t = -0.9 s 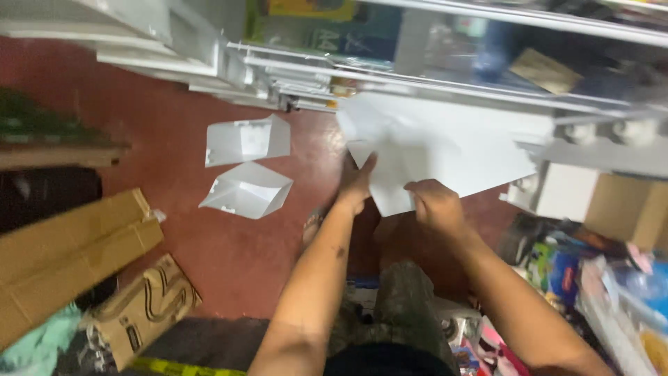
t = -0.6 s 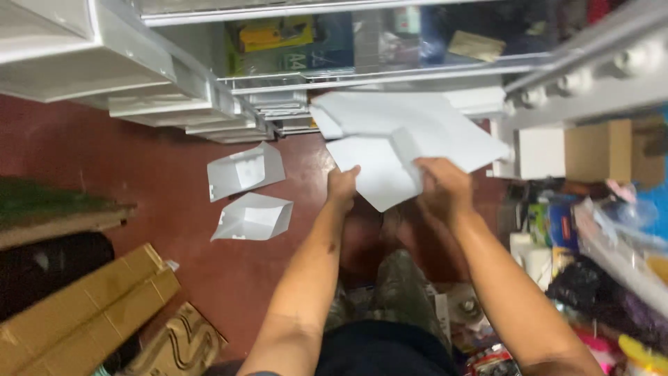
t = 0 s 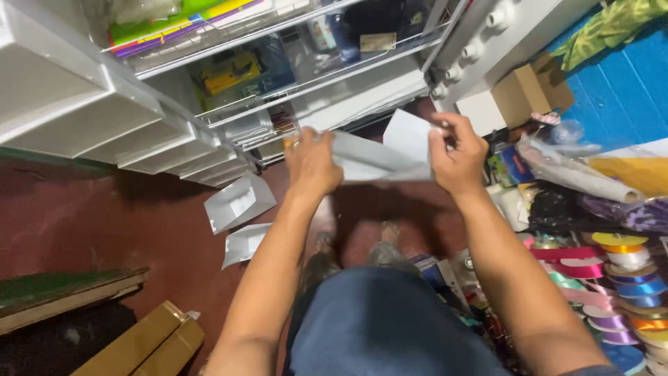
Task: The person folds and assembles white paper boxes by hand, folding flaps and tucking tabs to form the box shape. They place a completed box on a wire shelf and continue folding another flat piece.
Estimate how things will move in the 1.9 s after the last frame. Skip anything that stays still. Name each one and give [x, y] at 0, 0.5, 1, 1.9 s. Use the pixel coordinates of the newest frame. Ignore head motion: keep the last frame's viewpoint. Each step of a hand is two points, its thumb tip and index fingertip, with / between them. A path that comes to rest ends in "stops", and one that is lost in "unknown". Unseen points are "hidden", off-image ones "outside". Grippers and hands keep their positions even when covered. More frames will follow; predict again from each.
white paper box blank: [378, 155] [366, 150] [411, 125] [373, 127]
left hand: [337, 166]/[336, 133] [375, 156]/[388, 157] [366, 101]/[398, 96] [321, 129]/[321, 102]
right hand: [436, 128]/[439, 115] [358, 252]/[346, 244] [371, 171]/[380, 90] [487, 114]/[496, 86]

